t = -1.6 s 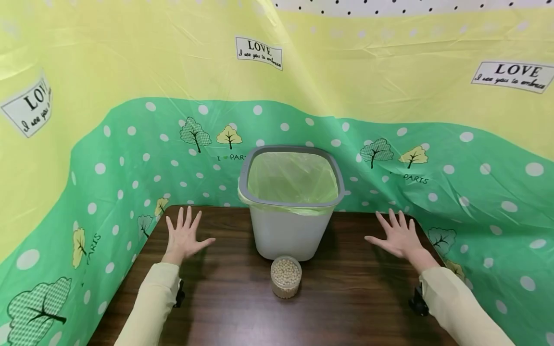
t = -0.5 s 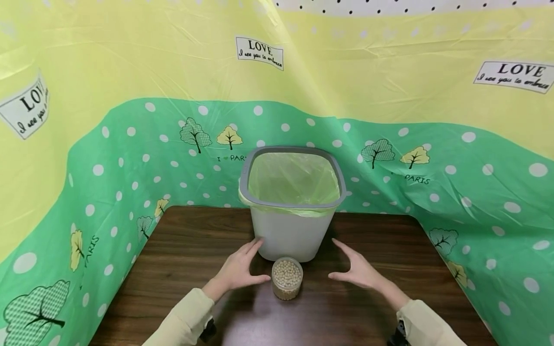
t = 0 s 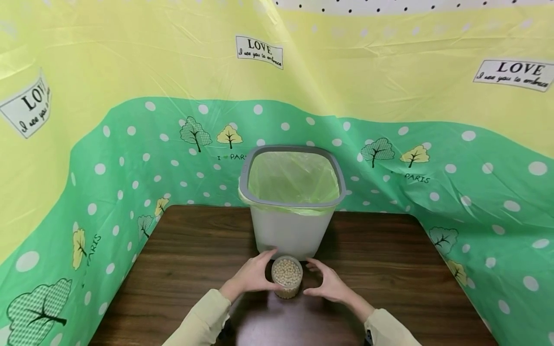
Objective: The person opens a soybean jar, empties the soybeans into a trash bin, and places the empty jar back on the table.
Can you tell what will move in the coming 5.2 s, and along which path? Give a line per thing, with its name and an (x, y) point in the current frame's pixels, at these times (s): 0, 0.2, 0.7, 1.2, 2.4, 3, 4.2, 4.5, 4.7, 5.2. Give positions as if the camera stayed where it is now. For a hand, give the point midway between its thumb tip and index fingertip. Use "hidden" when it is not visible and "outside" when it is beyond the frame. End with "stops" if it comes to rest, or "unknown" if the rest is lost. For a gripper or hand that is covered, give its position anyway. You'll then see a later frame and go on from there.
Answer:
clear plastic jar: (287, 280) (287, 279) (286, 279) (290, 271) (299, 273) (300, 273) (295, 274) (298, 275) (297, 270) (298, 266)
round translucent jar lid: (287, 271) (287, 271) (286, 271) (289, 264) (296, 261) (299, 263) (294, 262) (297, 264) (296, 261) (296, 257)
left hand: (289, 270) (291, 272) (292, 275) (292, 266) (296, 260) (300, 262) (298, 262) (300, 263) (300, 260) (293, 253)
right hand: (314, 276) (306, 278) (298, 279) (301, 271) (309, 269) (310, 271) (303, 272) (307, 273) (306, 270) (306, 266)

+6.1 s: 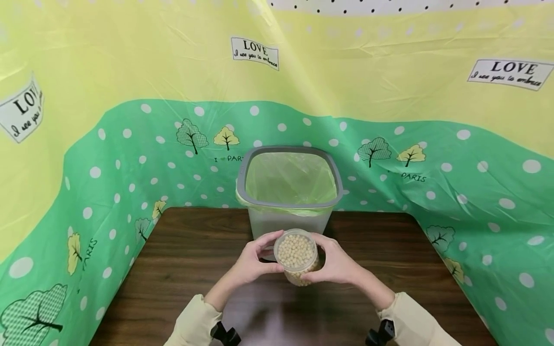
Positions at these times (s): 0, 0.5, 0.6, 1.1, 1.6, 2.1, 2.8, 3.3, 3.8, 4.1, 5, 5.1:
clear plastic jar: (298, 260) (298, 266) (298, 265) (298, 260) (299, 257) (298, 265) (298, 271) (298, 253) (297, 263) (301, 262) (302, 248) (303, 249)
round translucent jar lid: (295, 250) (296, 254) (296, 255) (297, 249) (296, 248) (297, 253) (295, 258) (295, 243) (295, 254) (300, 250) (299, 239) (300, 238)
left hand: (293, 250) (292, 250) (293, 252) (292, 250) (295, 248) (293, 250) (292, 253) (294, 245) (296, 251) (296, 250) (299, 240) (299, 239)
right hand: (306, 258) (308, 262) (308, 263) (307, 258) (307, 255) (308, 261) (307, 266) (306, 251) (307, 262) (310, 260) (312, 247) (312, 247)

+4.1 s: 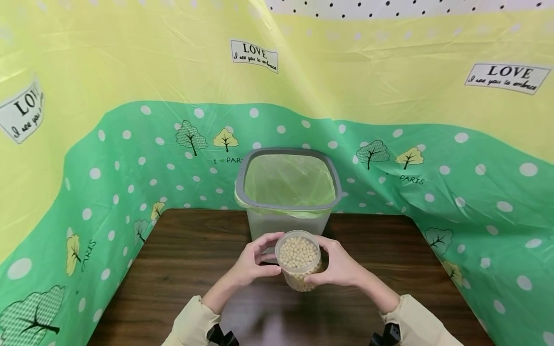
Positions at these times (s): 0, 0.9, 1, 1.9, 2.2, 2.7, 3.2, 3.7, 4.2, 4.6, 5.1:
clear plastic jar: (299, 263) (301, 250) (301, 250) (312, 252) (315, 254) (318, 256) (321, 258) (322, 258) stops
round translucent jar lid: (298, 252) (298, 240) (298, 239) (266, 238) (244, 242) (233, 269) (234, 284) stops
left hand: (294, 251) (297, 241) (298, 240) (264, 241) (244, 245) (233, 270) (236, 288) (232, 291) (231, 284) (222, 221) (251, 186)
right hand: (308, 261) (310, 249) (310, 249) (321, 250) (324, 251) (328, 253) (331, 254) (333, 256) (335, 256) stops

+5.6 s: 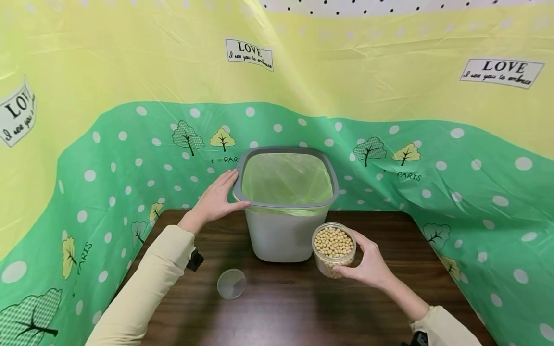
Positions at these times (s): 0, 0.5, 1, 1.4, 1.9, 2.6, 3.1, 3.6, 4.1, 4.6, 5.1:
clear plastic jar: (334, 251) (361, 210) (356, 171) (341, 154) (330, 158) (326, 159) (321, 156) (317, 156) (313, 158) (310, 158) (307, 160)
right hand: (346, 249) (372, 207) (366, 168) (352, 156) (343, 160) (341, 160) (335, 158) (330, 157) (322, 160) (320, 157) (316, 160)

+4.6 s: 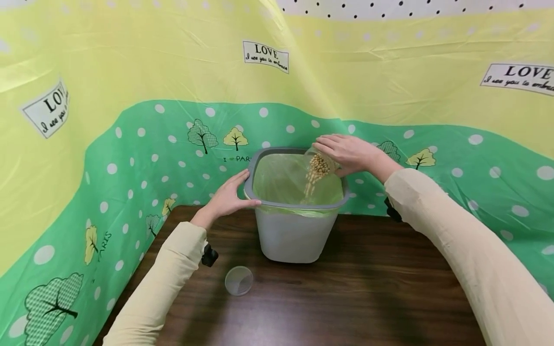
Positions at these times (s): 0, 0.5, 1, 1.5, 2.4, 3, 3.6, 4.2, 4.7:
clear plastic jar: (323, 160) (320, 162) (320, 159) (318, 155) (316, 148) (329, 152) (365, 156) (389, 184) (390, 217)
right hand: (333, 159) (329, 162) (328, 159) (327, 156) (326, 151) (340, 155) (378, 155) (403, 186) (403, 217)

